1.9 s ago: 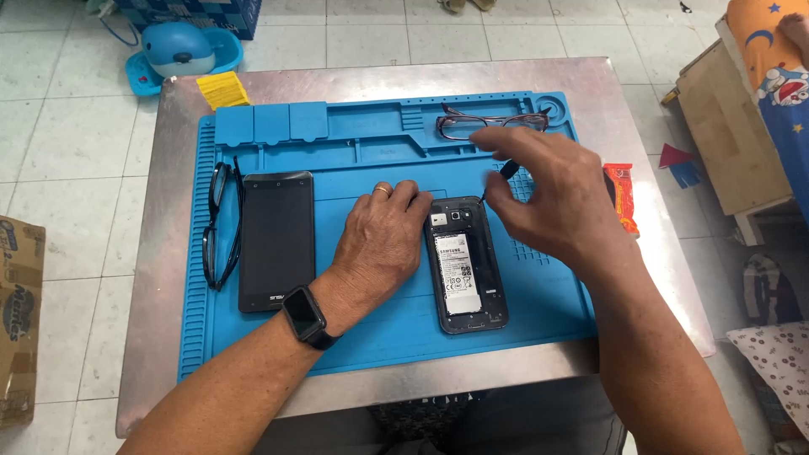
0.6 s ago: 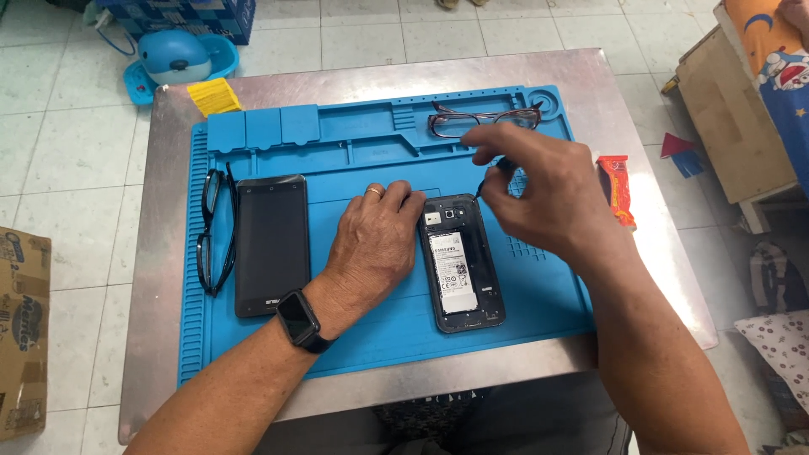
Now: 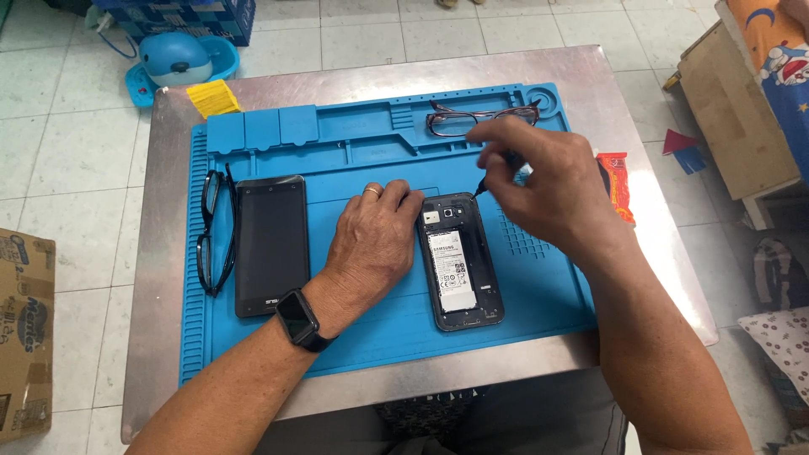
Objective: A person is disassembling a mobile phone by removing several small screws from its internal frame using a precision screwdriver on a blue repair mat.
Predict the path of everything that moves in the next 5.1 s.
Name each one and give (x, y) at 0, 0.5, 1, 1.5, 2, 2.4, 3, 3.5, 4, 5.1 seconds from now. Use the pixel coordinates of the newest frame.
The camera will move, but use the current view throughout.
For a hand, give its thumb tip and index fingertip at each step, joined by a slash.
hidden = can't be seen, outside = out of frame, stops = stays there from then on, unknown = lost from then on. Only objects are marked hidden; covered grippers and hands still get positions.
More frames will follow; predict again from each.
right hand: (491, 154)/(473, 140) (494, 171)/(471, 136) (475, 156)/(476, 137) (487, 172)/(458, 139) (468, 162)/(473, 121) (489, 157)/(474, 126) (477, 164)/(475, 126) (474, 178)/(465, 121) (474, 174)/(468, 123) (491, 158)/(478, 126)

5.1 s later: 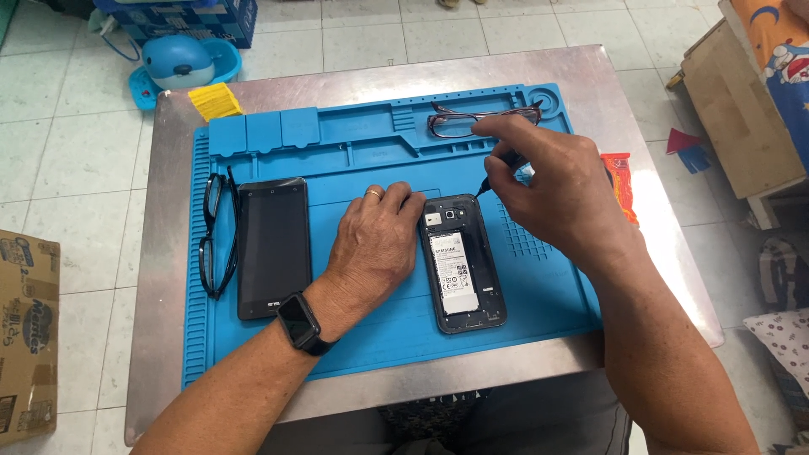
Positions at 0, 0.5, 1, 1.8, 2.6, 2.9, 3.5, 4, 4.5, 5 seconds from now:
right hand: (492, 160)/(478, 128) (487, 162)/(475, 133) (479, 165)/(478, 129) (482, 164)/(478, 126) (490, 179)/(463, 131) (491, 178)/(464, 130) (490, 176)/(463, 122) (486, 170)/(471, 122) (476, 166)/(481, 119) (474, 170)/(473, 122)

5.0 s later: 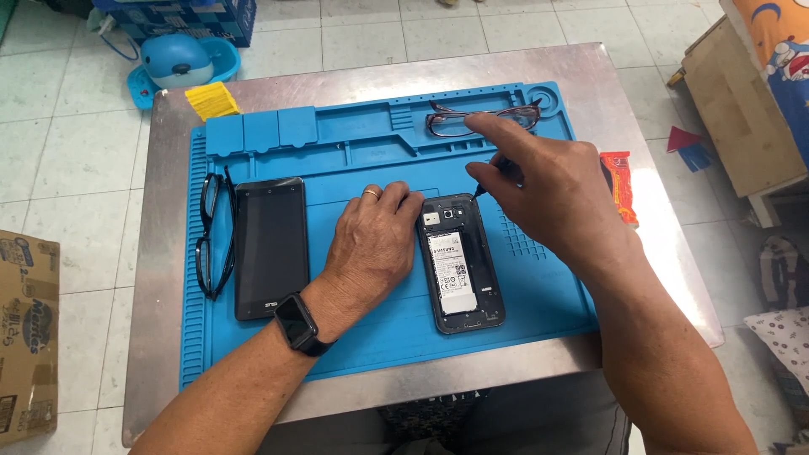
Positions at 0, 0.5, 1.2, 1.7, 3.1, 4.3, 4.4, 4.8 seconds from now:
black and blue precision screwdriver: (503, 166) (480, 178) (469, 179) (453, 167) (450, 180) stops
right hand: (473, 170)/(471, 121) (451, 179)/(449, 138) (453, 181)/(433, 140) (442, 167)/(411, 132) (446, 167)/(418, 153) (443, 179)/(405, 126) (446, 171)/(412, 131) (437, 167)/(411, 136)

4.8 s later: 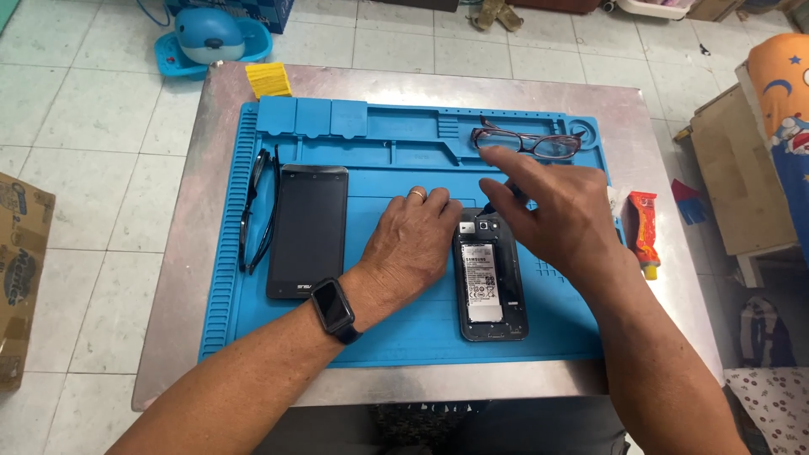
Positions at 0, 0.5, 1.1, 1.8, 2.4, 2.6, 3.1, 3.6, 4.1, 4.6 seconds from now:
black and blue precision screwdriver: (511, 190) (512, 189) (507, 191) (512, 193) (515, 193) (510, 220) (490, 216) (492, 216) (493, 211) (503, 209)
right hand: (494, 179)/(479, 145) (492, 185)/(480, 135) (499, 197)/(474, 138) (498, 196)/(479, 144) (497, 182)/(478, 137) (510, 197)/(488, 175) (487, 199)/(464, 189) (484, 202)/(462, 190) (476, 210)/(460, 177) (491, 198)/(476, 171)

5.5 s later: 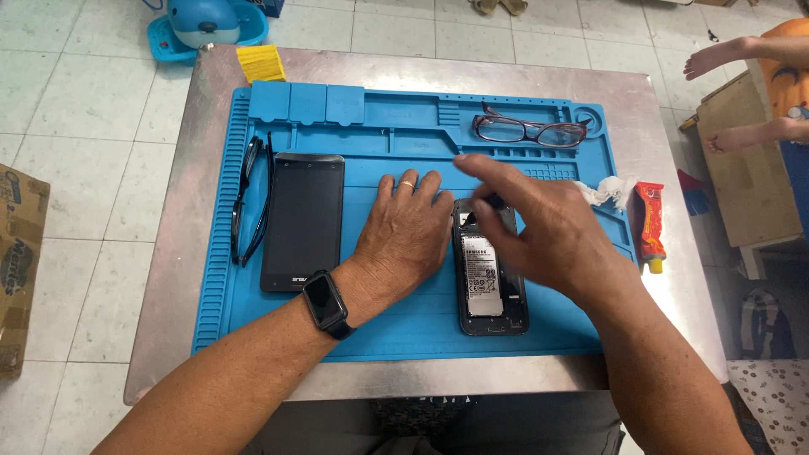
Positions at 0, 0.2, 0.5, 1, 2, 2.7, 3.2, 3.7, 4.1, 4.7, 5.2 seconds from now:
black and blue precision screwdriver: (494, 201) (497, 198) (498, 198) (498, 200) (552, 206) (542, 206) (549, 205) (542, 203) (541, 204) (539, 208) (547, 203)
right hand: (482, 203)/(463, 161) (483, 208)/(470, 152) (475, 207)/(473, 151) (474, 205)/(469, 165) (551, 175)/(547, 143) (533, 193)/(519, 162) (539, 190)/(527, 158) (529, 201)/(510, 162) (528, 196)/(505, 160) (500, 241)/(509, 164) (520, 187)/(522, 162)

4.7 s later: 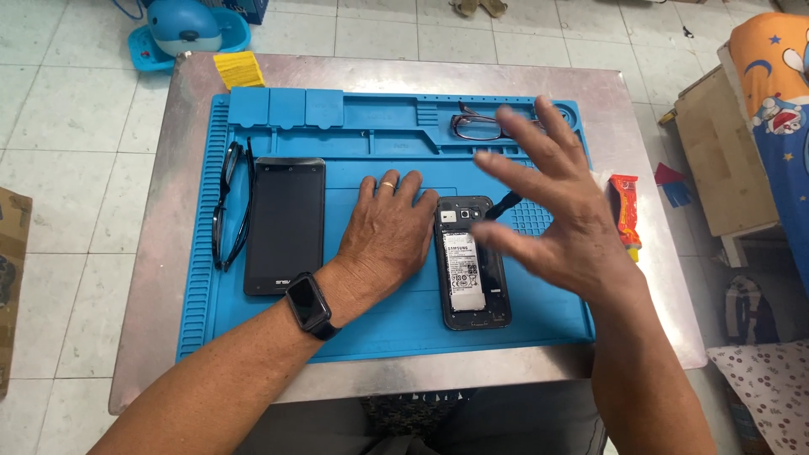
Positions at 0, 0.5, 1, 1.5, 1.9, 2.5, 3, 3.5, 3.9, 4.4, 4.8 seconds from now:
black and blue precision screwdriver: (509, 201) (519, 197) (513, 200) (522, 200) (523, 196) (523, 196) (522, 192) (521, 198) (525, 201) (528, 203) (536, 198)
right hand: (474, 235)/(478, 159) (494, 182)/(493, 158) (495, 199)/(481, 163) (502, 180)/(507, 148) (502, 183)/(510, 140) (498, 185)/(506, 144) (502, 200)/(506, 133) (495, 202)/(492, 160) (494, 200)/(499, 162) (496, 205)/(495, 172) (502, 184)/(515, 166)

